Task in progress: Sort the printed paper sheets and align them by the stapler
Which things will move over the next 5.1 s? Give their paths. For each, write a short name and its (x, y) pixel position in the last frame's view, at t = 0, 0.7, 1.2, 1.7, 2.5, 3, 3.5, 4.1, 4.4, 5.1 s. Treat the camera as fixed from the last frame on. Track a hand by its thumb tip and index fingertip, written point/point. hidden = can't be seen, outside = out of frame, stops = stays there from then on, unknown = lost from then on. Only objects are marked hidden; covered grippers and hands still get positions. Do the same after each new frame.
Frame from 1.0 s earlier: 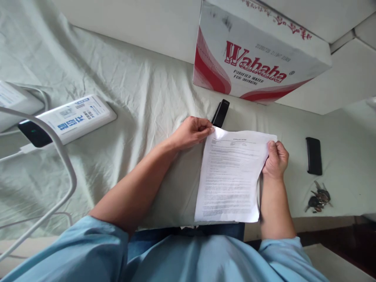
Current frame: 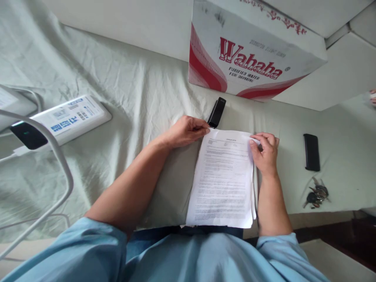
stack of printed paper sheets: (223, 178) (225, 174) (228, 174) (229, 180) (228, 178) (228, 174) (230, 175) (236, 169) (234, 164) (236, 153)
black stapler: (217, 113) (217, 113) (217, 113) (217, 113) (217, 113) (217, 113) (218, 111) (217, 99) stops
left hand: (210, 132)/(208, 135) (205, 129)/(203, 134) (206, 131)/(203, 135) (205, 131)/(204, 136) (203, 129)/(212, 126) (204, 126)/(210, 123) (207, 128)/(222, 126) (218, 126)/(211, 141) (216, 133)/(204, 134) (210, 125)/(207, 130)
right hand: (250, 142)/(250, 138) (249, 139)/(252, 134) (262, 140)/(261, 143) (258, 140)/(255, 145) (254, 139)/(258, 151) (255, 137)/(261, 151) (259, 137)/(258, 145) (272, 138)/(268, 143) (270, 139)/(266, 139) (270, 139)/(268, 138)

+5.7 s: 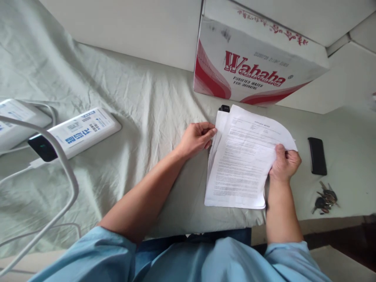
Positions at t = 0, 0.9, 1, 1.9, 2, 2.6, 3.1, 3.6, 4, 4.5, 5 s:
stack of printed paper sheets: (243, 157) (242, 157) (242, 157) (241, 160) (240, 160) (240, 160) (238, 161) (238, 171) (234, 183) (233, 186) (235, 181)
black stapler: (224, 108) (224, 108) (224, 108) (224, 108) (224, 108) (224, 108) (224, 108) (224, 108) (224, 108) (224, 108) (225, 120)
left hand: (218, 131)/(215, 137) (219, 132)/(211, 142) (219, 132)/(212, 142) (223, 128)/(210, 141) (222, 128)/(209, 141) (218, 131)/(212, 141) (217, 132)/(212, 141) (224, 137)/(214, 144) (222, 139)/(211, 147) (214, 137)/(216, 139) (211, 131)/(224, 123)
right hand: (278, 144)/(277, 144) (277, 143)/(276, 143) (280, 143)/(280, 145) (278, 144)/(279, 146) (277, 143)/(278, 146) (274, 143)/(276, 146) (271, 140)/(277, 132) (271, 142)/(267, 142) (269, 142)/(263, 145) (258, 144)/(255, 149) (264, 141)/(260, 142)

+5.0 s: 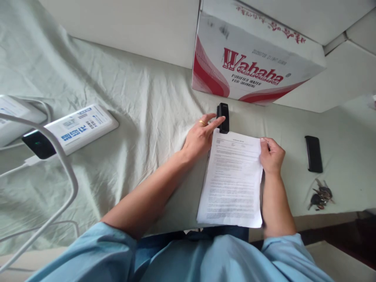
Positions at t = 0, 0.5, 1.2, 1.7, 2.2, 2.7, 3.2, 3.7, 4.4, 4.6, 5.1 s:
stack of printed paper sheets: (233, 179) (233, 179) (235, 175) (233, 154) (234, 155) (235, 156) (239, 152) (237, 156) stops
black stapler: (223, 118) (222, 119) (225, 106) stops
left hand: (209, 129)/(222, 121) (208, 132)/(225, 128) (222, 137)/(215, 143) (214, 121)/(205, 121) (215, 121)/(209, 124) (218, 126)/(211, 130) stops
right hand: (262, 139)/(258, 141) (262, 139)/(258, 141) (275, 139)/(269, 141) (264, 142)/(269, 141) (269, 143)/(269, 145) (269, 143)/(269, 145) (277, 142)/(277, 145) (271, 142)/(271, 145) (269, 142)/(269, 145) (268, 141)/(269, 142) (263, 142)/(264, 132)

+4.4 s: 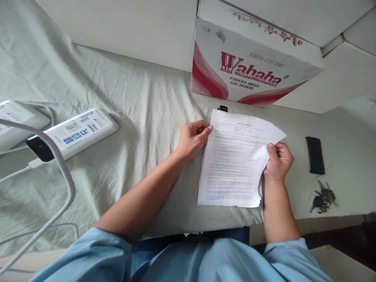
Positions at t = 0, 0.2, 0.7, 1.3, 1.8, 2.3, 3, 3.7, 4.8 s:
stack of printed paper sheets: (236, 158) (235, 158) (234, 157) (238, 154) (234, 178) (224, 187) (233, 185) (235, 179) (227, 160)
black stapler: (223, 109) (223, 109) (223, 109) (223, 109) (223, 109) (223, 109) (223, 109) (221, 120) (225, 108)
left hand: (217, 127)/(211, 132) (216, 126)/(210, 133) (215, 126)/(210, 132) (226, 142)/(208, 148) (215, 136)/(206, 142) (210, 139)/(201, 141) (207, 137)/(208, 140) (206, 135)/(220, 128) (218, 128)/(202, 132)
right hand: (268, 144)/(269, 146) (267, 143)/(268, 144) (262, 143)/(264, 134) (271, 141)/(265, 140) (261, 145)/(256, 146) (254, 149)/(255, 156) (257, 145)/(258, 148) (264, 142)/(263, 146) (261, 146)/(263, 142)

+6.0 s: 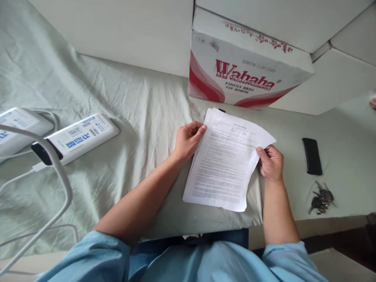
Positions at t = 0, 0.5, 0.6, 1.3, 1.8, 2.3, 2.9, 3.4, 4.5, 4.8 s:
stack of printed paper sheets: (224, 160) (224, 160) (224, 161) (224, 162) (224, 161) (224, 163) (223, 161) (221, 159) (220, 181) (220, 181)
left hand: (210, 126)/(205, 133) (207, 126)/(204, 134) (206, 126)/(204, 134) (209, 128)/(206, 135) (209, 128)/(207, 135) (210, 128)/(207, 135) (211, 127)/(207, 135) (210, 125)/(206, 133) (222, 142)/(203, 151) (221, 143)/(201, 152)
right hand: (256, 148)/(257, 148) (255, 148)/(256, 149) (256, 147)/(258, 149) (260, 146)/(264, 147) (259, 145)/(264, 148) (258, 145)/(262, 148) (258, 145)/(261, 149) (256, 144)/(258, 138) (257, 146)/(261, 143) (259, 147)/(259, 148)

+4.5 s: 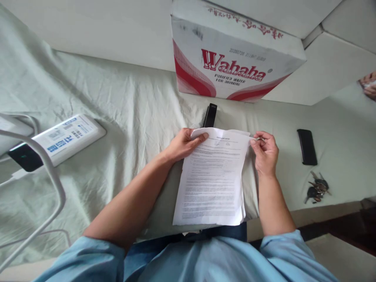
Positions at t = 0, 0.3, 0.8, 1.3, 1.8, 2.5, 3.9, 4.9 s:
stack of printed paper sheets: (214, 177) (214, 177) (215, 177) (225, 184) (226, 182) (227, 178) (230, 180) (223, 159)
black stapler: (210, 117) (210, 117) (210, 117) (210, 117) (210, 117) (208, 118) (210, 119) (211, 109)
left hand: (213, 137)/(195, 148) (213, 138)/(193, 149) (212, 138)/(197, 150) (205, 136)/(203, 143) (200, 137)/(203, 136) (196, 131)/(201, 127) (196, 133)/(211, 126) (204, 123)/(193, 131)
right hand: (251, 140)/(255, 136) (253, 140)/(253, 142) (251, 143)/(250, 136) (248, 144)/(247, 148) (247, 141)/(249, 148) (249, 140)/(249, 145) (250, 139)/(251, 144) (247, 143)/(253, 137)

